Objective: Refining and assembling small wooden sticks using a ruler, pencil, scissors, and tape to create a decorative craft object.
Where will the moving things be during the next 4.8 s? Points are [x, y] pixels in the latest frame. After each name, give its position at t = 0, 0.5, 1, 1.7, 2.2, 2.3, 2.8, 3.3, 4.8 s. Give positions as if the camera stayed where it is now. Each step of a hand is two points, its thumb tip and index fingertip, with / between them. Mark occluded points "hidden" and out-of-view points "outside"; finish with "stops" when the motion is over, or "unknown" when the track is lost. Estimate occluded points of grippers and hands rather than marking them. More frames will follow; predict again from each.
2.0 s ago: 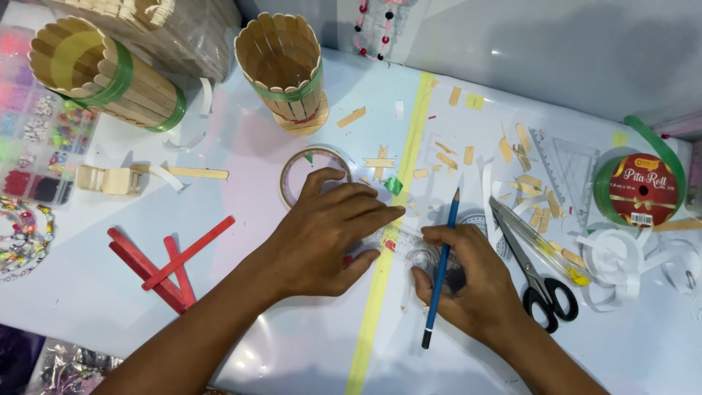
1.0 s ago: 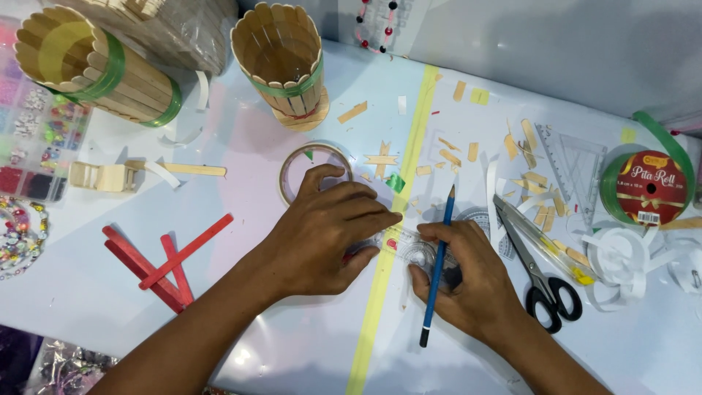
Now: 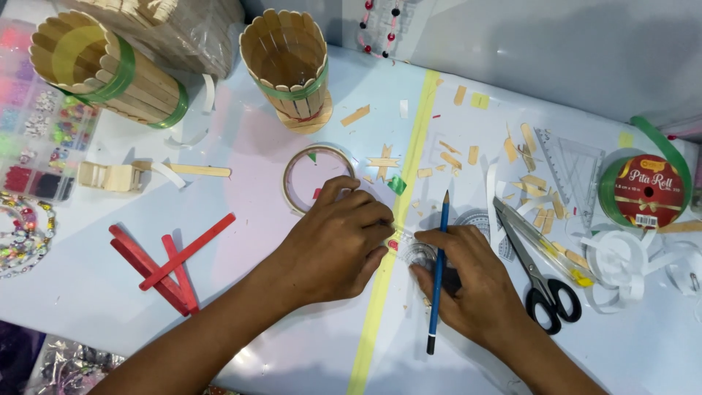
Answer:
blue pencil: [439, 272] [449, 274] [484, 264] [480, 275] [470, 278] [469, 267] [438, 248] [438, 287] [426, 219]
right hand: [414, 270]/[418, 237] [434, 259]/[427, 232] [430, 252]/[418, 251] [427, 257]/[415, 250] [418, 261]/[407, 249] [418, 258]/[408, 250] [398, 253]/[404, 243] [392, 269]/[394, 253] [397, 241]/[401, 233]

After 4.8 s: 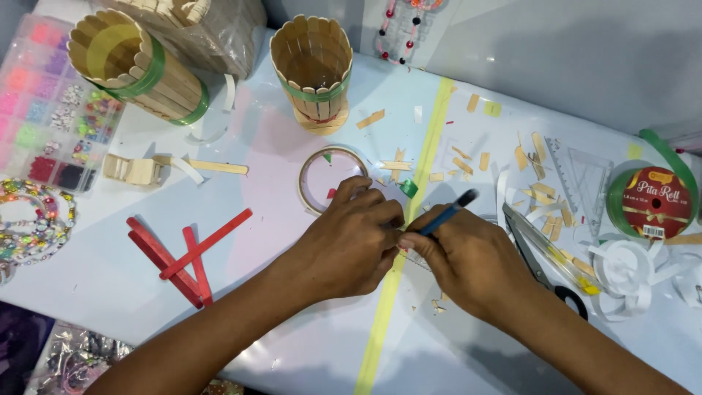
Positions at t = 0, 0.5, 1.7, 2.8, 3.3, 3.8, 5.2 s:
blue pencil: [439, 221] [480, 241] [445, 291] [460, 252] [458, 244] [493, 213] [520, 206]
clear plastic stencil ruler: [416, 257] [418, 258] [414, 244] [433, 246] [440, 237] [476, 227] [494, 238]
small red stick piece: [402, 247] [402, 247] [402, 247] [402, 247] [402, 247] [405, 248] [437, 238]
left hand: [397, 243]/[399, 242] [398, 248]/[398, 246] [395, 244]/[402, 243] [387, 210]/[403, 198] [394, 248]/[384, 255] [402, 249]/[404, 243] [443, 247]/[436, 243]
right hand: [409, 242]/[413, 234] [424, 250]/[416, 243] [403, 270]/[401, 253] [426, 273]/[450, 251] [436, 263]/[456, 236] [498, 230]/[503, 214] [489, 258]/[490, 240]

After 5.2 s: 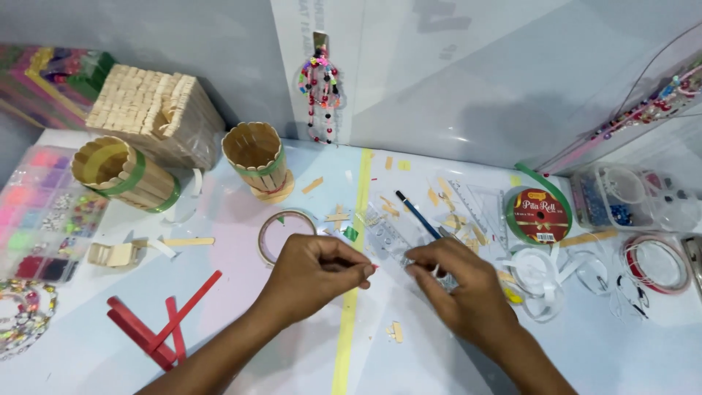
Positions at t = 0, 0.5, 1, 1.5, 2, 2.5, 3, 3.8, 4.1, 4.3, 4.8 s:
small red stick piece: [374, 268] [385, 269] [382, 267] [364, 245] [356, 237] [351, 234] [351, 233] [356, 238] [354, 236] [356, 241] [360, 244]
black-handled scissors: [479, 299] [479, 299] [479, 299] [479, 299] [479, 299] [479, 299] [485, 296] [411, 276] [379, 283] [371, 281] [372, 277]
yellow and clear utility knife: [503, 284] [503, 284] [503, 284] [476, 260] [478, 262] [474, 255] stops
left hand: [373, 270]/[369, 269] [384, 270]/[385, 245] [381, 266]/[382, 241] [359, 248]/[353, 219] [351, 240]/[342, 211] [345, 236]/[337, 208] [346, 235]/[337, 208] [349, 241]/[340, 212] [350, 239]/[337, 208] [350, 241]/[339, 211] [355, 246]/[345, 217]
right hand: [409, 272]/[406, 258] [387, 274]/[386, 263] [384, 272]/[387, 259] [478, 271]/[472, 259] [500, 294]/[495, 278] [483, 285]/[484, 274] [498, 329]/[494, 294] [400, 304]/[400, 265] [369, 309]/[368, 277] [361, 306]/[359, 276] [363, 300]/[360, 272]

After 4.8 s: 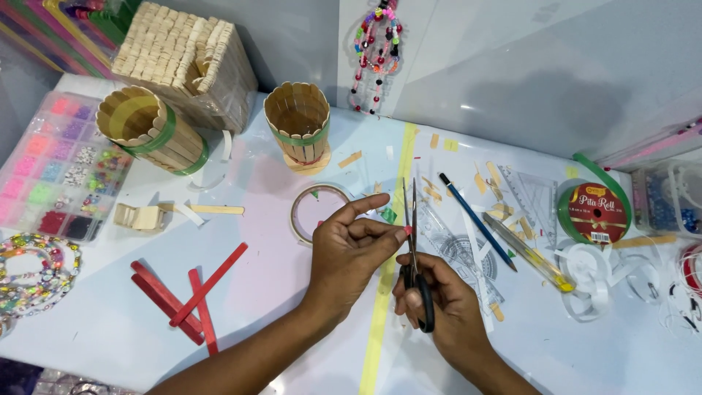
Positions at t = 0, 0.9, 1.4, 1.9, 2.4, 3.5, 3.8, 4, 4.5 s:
right hand: [407, 290]/[400, 258] [402, 292]/[399, 260] [402, 295]/[398, 262] [402, 295]/[399, 262] [404, 299]/[400, 262] [412, 301]/[404, 263] [416, 302]/[405, 266] [418, 305]/[408, 265] [417, 299]/[407, 261]

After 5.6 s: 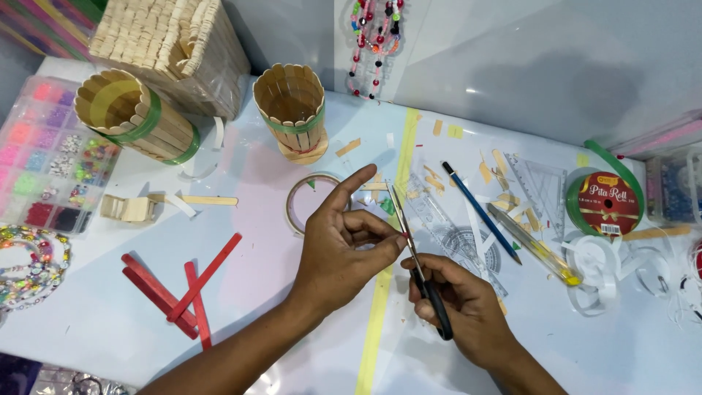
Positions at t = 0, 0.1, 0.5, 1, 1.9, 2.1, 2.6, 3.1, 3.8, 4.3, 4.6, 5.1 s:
left hand: [404, 238]/[375, 168] [404, 238]/[375, 167] [404, 240]/[377, 167] [404, 241]/[381, 168] [402, 242]/[381, 172] [403, 244]/[382, 173] [405, 238]/[381, 177] [404, 246]/[385, 181] [396, 247]/[387, 184] stops

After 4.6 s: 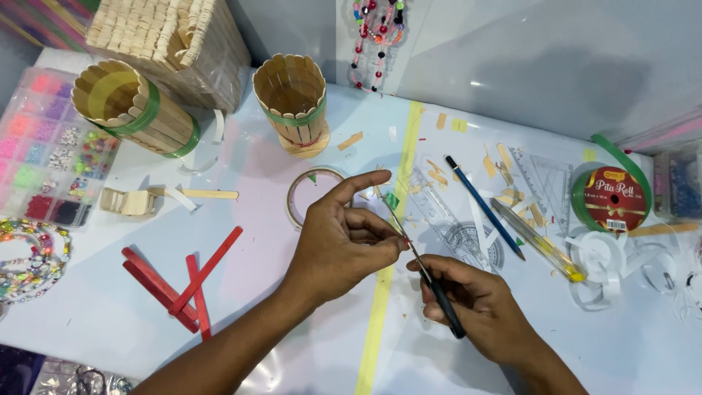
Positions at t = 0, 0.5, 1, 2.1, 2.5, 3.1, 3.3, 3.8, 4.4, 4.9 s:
small red stick piece: [407, 241] [412, 234] [408, 240] [408, 251] [407, 250] [414, 251] [422, 251] [429, 268] [435, 260] [435, 259]
black-handled scissors: [424, 272] [428, 268] [426, 272] [428, 278] [427, 278] [444, 253] [468, 238] [461, 238] [474, 232] [475, 233]
left hand: [396, 243]/[391, 178] [409, 239]/[394, 179] [403, 245]/[391, 179] [401, 249]/[398, 186] [396, 252]/[399, 186] [414, 250]/[408, 208] [421, 253]/[420, 247] [428, 270]/[433, 225] [433, 258]/[422, 206] [436, 264]/[428, 217]
right hand: [424, 310]/[412, 266] [424, 304]/[414, 261] [423, 310]/[413, 267] [425, 316]/[411, 270] [427, 316]/[414, 271] [432, 291]/[429, 250] [448, 271]/[450, 240] [433, 272]/[446, 234] [441, 261]/[458, 230] [439, 261]/[460, 229]

